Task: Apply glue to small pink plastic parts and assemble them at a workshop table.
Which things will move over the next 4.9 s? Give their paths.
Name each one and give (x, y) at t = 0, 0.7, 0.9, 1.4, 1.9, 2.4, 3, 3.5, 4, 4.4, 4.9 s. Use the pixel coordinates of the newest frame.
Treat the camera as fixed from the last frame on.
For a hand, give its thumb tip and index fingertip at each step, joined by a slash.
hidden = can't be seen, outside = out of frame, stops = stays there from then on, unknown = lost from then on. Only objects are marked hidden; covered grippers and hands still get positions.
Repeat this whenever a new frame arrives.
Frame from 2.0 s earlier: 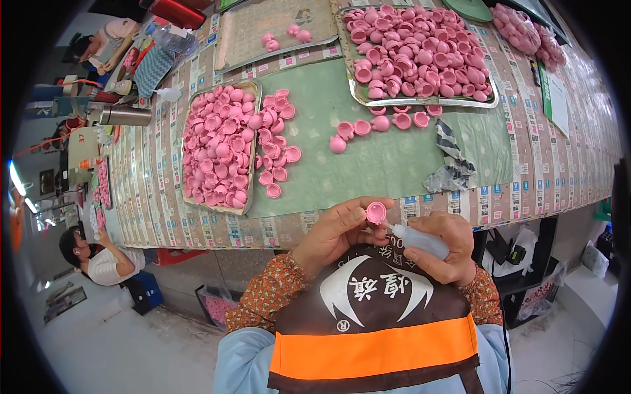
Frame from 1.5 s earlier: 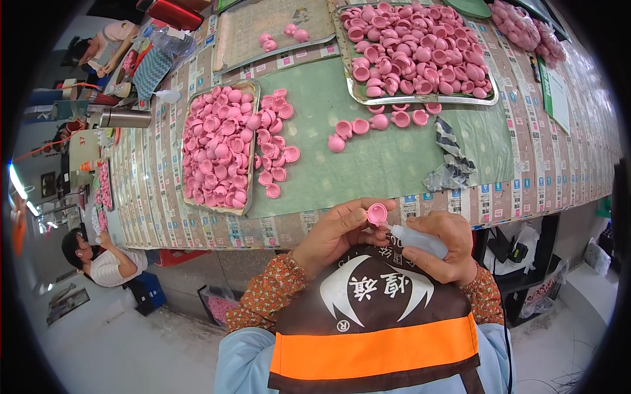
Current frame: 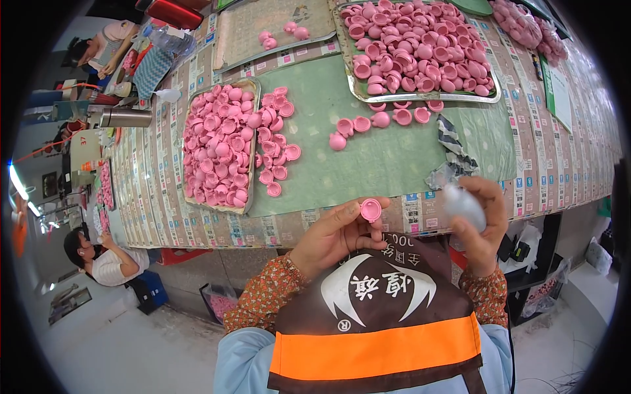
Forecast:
translucent glue squeeze bottle: (462, 206) (510, 155) stops
pink plastic half shell: (371, 210) (362, 210) (363, 210) (354, 205) (355, 209) (359, 211) (366, 209) (376, 216) (377, 218) (380, 221) (373, 217)
pink plastic half shell: (402, 116) (402, 116) (402, 116) (402, 116) (405, 141) (415, 162) (416, 165) (383, 216) (379, 218) (379, 220) (371, 216)
left hand: (356, 204)/(384, 206) (349, 211)/(371, 198) (347, 209)/(372, 197) (338, 209)/(364, 192) (336, 212)/(366, 193) (347, 217)/(367, 195) (358, 219)/(366, 196) (372, 225)/(375, 203) (375, 230)/(373, 208) (376, 232)/(373, 213) (368, 224)/(373, 205)
right hand: (453, 221)/(468, 182) (502, 153)/(513, 143) (521, 172)/(546, 170) (423, 130)/(420, 118) (419, 145)/(417, 138) (419, 168)/(422, 153) (420, 172)/(426, 158) (391, 228)/(391, 205) (386, 232)/(387, 210) (385, 234)/(386, 212) (382, 228)/(380, 203)

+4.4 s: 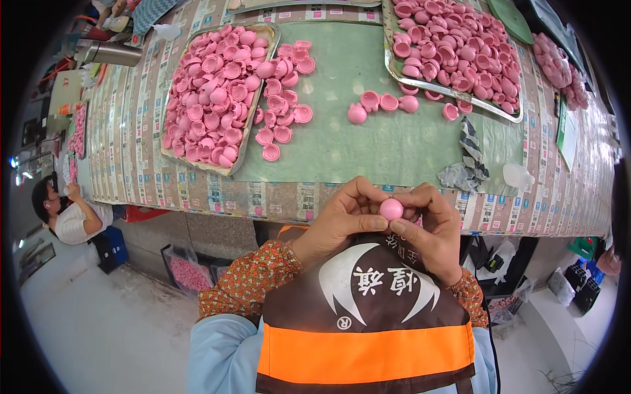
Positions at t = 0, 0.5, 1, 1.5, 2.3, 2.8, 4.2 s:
left hand: (384, 222)/(381, 199) (378, 211)/(383, 191) (374, 215)/(375, 191) (378, 218)/(377, 197) (379, 218)/(377, 198) (375, 221)/(363, 201) (382, 201)/(384, 187)
right hand: (394, 225)/(398, 202) (389, 218)/(396, 192) (383, 219)/(393, 195) (386, 222)/(392, 201) (385, 220)/(392, 202) (380, 221)/(387, 205) (382, 210)/(392, 203)

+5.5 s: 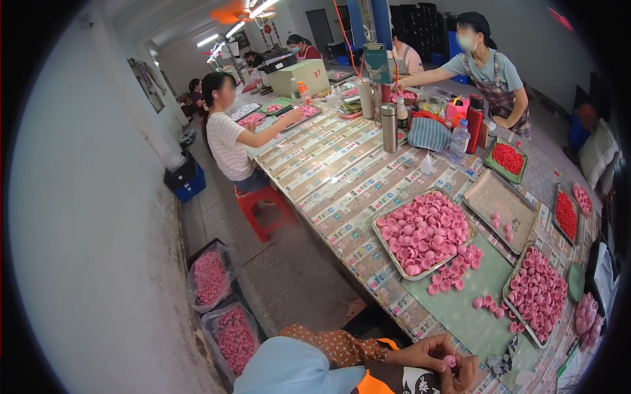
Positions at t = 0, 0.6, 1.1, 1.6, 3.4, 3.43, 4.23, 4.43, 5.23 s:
pink plastic half shell: (450, 361) (447, 362) (447, 361) (459, 344) (472, 334) (472, 334) (473, 337) (473, 336) (474, 327)
pink plastic half shell: (450, 361) (447, 362) (447, 361) (459, 344) (472, 334) (472, 334) (473, 337) (473, 336) (474, 327)
left hand: (440, 368)/(451, 355) (435, 369)/(445, 355) (431, 366)/(441, 352) (446, 353)/(453, 339) (466, 339)/(467, 330) (466, 339)/(467, 330) (467, 347)/(472, 332) (465, 347)/(471, 331) (462, 339)/(469, 322)
right hand: (444, 362)/(445, 348) (439, 367)/(450, 360) (438, 364)/(451, 358) (451, 351)/(463, 343) (466, 338)/(466, 333) (467, 338)/(466, 332) (467, 343)/(478, 332) (467, 343)/(478, 329) (464, 341)/(478, 327)

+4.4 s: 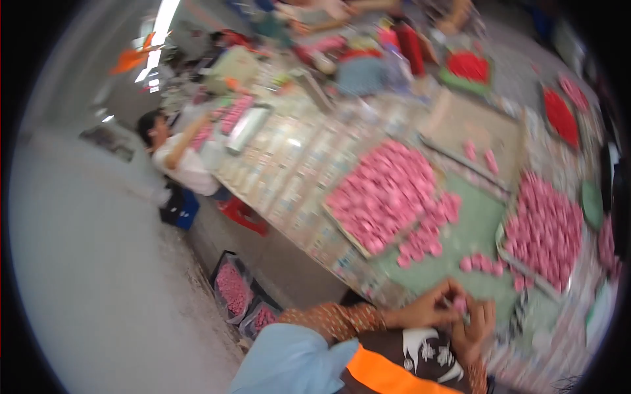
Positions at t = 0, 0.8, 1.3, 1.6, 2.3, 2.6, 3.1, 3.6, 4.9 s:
translucent glue squeeze bottle: (541, 342) (541, 342) (541, 342) (541, 342) (541, 342) (541, 342) (541, 342) (540, 334) (472, 324)
pink plastic half shell: (459, 305) (453, 298) (453, 297) (455, 295) (455, 295) (474, 236) (477, 153) stops
pink plastic half shell: (459, 305) (453, 298) (453, 297) (455, 295) (455, 295) (474, 236) (477, 153) stops
pink plastic half shell: hidden (450, 210) (450, 210) (450, 210) (450, 210) (450, 210) (450, 210) (450, 210) (449, 322)
left hand: (454, 318)/(460, 295) (448, 309)/(454, 287) (448, 307)/(456, 289) (451, 305)/(458, 287) (453, 307)/(455, 289) (474, 243)/(474, 229) (473, 157)/(475, 146) (446, 207)/(448, 202) (448, 317)/(455, 312)
right hand: (456, 311)/(466, 295) (454, 309)/(465, 292) (454, 308)/(466, 294) (456, 307)/(468, 293) (456, 308)/(465, 294) (471, 299)/(484, 288) (518, 335)/(529, 332) (542, 333)/(558, 333) (457, 320)/(471, 313)

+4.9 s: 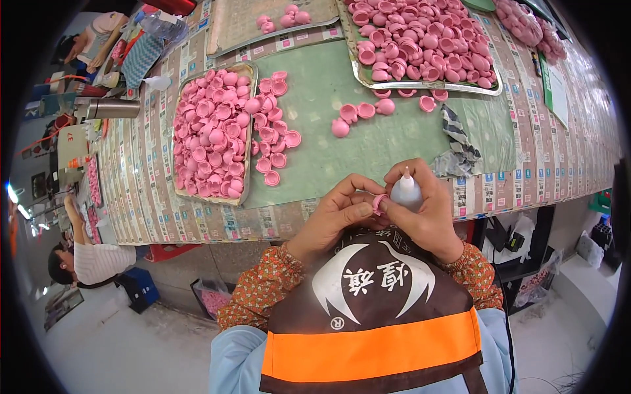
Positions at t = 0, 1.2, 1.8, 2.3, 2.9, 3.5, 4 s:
translucent glue squeeze bottle: (406, 193) (421, 225) (419, 227) (435, 211) (424, 224) stops
pink plastic half shell: (380, 205) (369, 191) (369, 194) (359, 199) (356, 200) (362, 202) (361, 204)
left hand: (370, 203)/(379, 190) (355, 190)/(371, 172) (360, 195)/(372, 177) (348, 196)/(364, 187) (346, 197)/(361, 185) (356, 203)/(365, 184) (357, 207)/(366, 185)
right hand: (385, 199)/(395, 182) (404, 238)/(416, 212) (400, 238)/(410, 213) (417, 231)/(431, 193) (405, 241)/(418, 213) (397, 240)/(411, 216) (398, 236)/(412, 213)

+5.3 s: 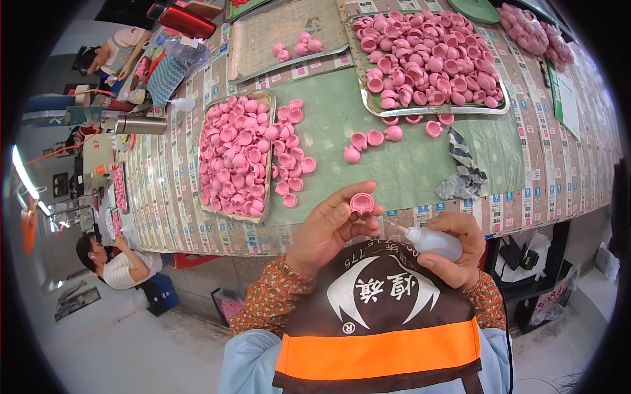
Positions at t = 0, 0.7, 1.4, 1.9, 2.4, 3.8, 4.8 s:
translucent glue squeeze bottle: (435, 242) (422, 245) (425, 245) (428, 248) (426, 249) (465, 206) (515, 147)
pink plastic half shell: (362, 204) (375, 217) (377, 218) (375, 218) (376, 220) (372, 217) (366, 202)
left hand: (344, 204)/(367, 185) (356, 206)/(385, 208) (359, 206)/(386, 210) (357, 206)/(385, 212) (360, 207)/(385, 213) (350, 208)/(382, 210) (346, 203)/(373, 191)
right hand: (421, 261)/(434, 226) (408, 258)/(419, 236) (409, 258)/(419, 236) (413, 260)/(422, 239) (413, 260)/(420, 240) (453, 218)/(466, 185) (439, 156)/(442, 140)

